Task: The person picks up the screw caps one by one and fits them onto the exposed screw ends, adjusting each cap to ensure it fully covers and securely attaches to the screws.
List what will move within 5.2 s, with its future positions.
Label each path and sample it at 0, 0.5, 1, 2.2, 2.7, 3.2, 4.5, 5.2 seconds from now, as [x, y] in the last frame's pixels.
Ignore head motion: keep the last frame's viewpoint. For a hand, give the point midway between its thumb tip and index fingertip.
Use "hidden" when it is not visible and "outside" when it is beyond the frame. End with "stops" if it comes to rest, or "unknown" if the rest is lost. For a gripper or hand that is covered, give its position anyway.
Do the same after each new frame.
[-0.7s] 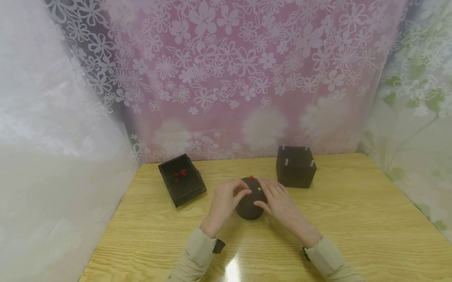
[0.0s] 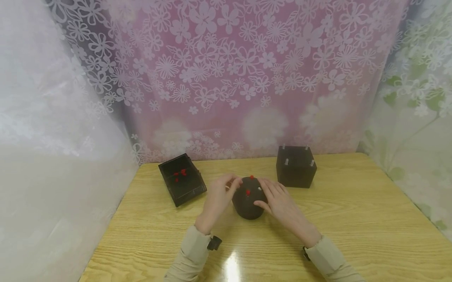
red screw cap: [177, 179] [177, 179] hidden hidden hidden hidden hidden [194, 179]
left hand: [247, 181] [232, 171] [200, 155] [184, 170] [185, 172] [186, 173] [194, 176] [201, 175]

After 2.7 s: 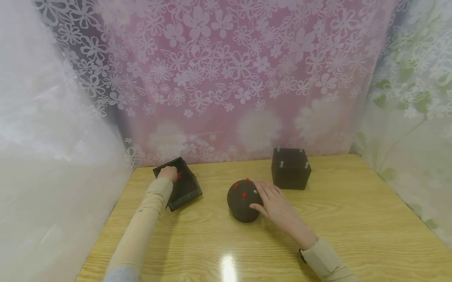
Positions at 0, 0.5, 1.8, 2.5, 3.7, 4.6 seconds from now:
red screw cap: hidden hidden hidden [189, 182] [214, 188] [231, 187]
left hand: [180, 175] [181, 176] [189, 179] [197, 178] [219, 185] [236, 184]

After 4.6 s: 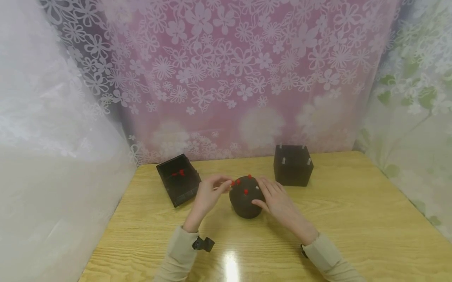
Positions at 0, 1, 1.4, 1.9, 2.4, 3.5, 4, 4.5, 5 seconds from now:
red screw cap: [233, 183] [254, 180] [256, 183] [258, 185] hidden [257, 186] stops
left hand: [238, 181] [260, 178] [263, 181] [264, 181] [265, 183] [251, 169] [241, 178] [243, 189] [244, 189]

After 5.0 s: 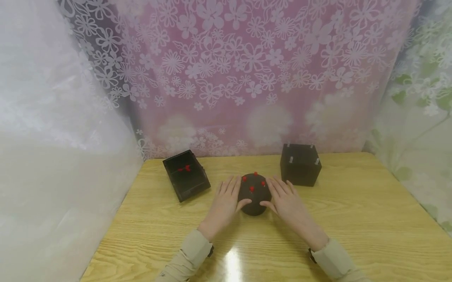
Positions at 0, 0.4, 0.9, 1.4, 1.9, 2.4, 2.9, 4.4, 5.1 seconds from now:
black ball with screws: [254, 194] [252, 192] [251, 189] [250, 186] [249, 182] [248, 179] [246, 177] [245, 168] [244, 167]
red screw cap: [252, 189] [250, 186] [248, 183] [247, 180] [246, 175] [245, 173] [244, 169] [242, 159] [242, 159]
red screw cap: [263, 183] [261, 181] [260, 178] [258, 175] [257, 171] [256, 168] [254, 165] [252, 155] [252, 156]
left hand: [250, 188] [249, 185] [247, 183] [246, 179] [245, 175] [244, 173] [244, 169] [242, 161] [239, 160]
right hand: [269, 191] [266, 188] [264, 186] [263, 183] [261, 178] [261, 175] [259, 173] [257, 162] [259, 161]

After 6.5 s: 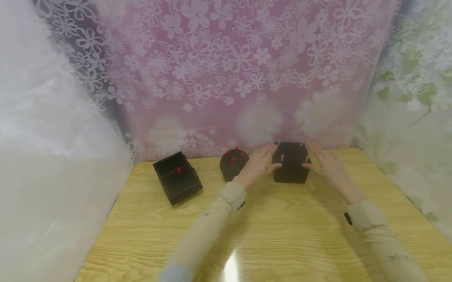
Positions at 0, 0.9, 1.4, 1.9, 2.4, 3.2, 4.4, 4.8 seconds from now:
black cube with screws: [291, 163] [291, 163] [290, 165] [289, 167] [288, 170] [287, 173] [284, 180] [282, 182]
left hand: [284, 155] [287, 157] [286, 159] [285, 162] [284, 164] [283, 168] [278, 175] [277, 178]
right hand: [308, 154] [307, 159] [306, 162] [305, 164] [303, 167] [302, 171] [298, 177] [298, 179]

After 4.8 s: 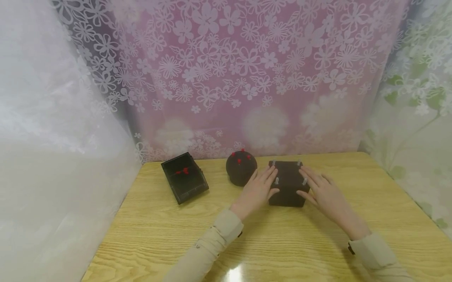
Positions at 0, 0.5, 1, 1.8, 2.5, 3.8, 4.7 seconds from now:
black cube with screws: [287, 183] [286, 185] [284, 187] [281, 189] [277, 192] [266, 195] [258, 195]
right hand: [304, 181] [301, 183] [301, 185] [297, 188] [293, 190] [281, 192] [274, 193]

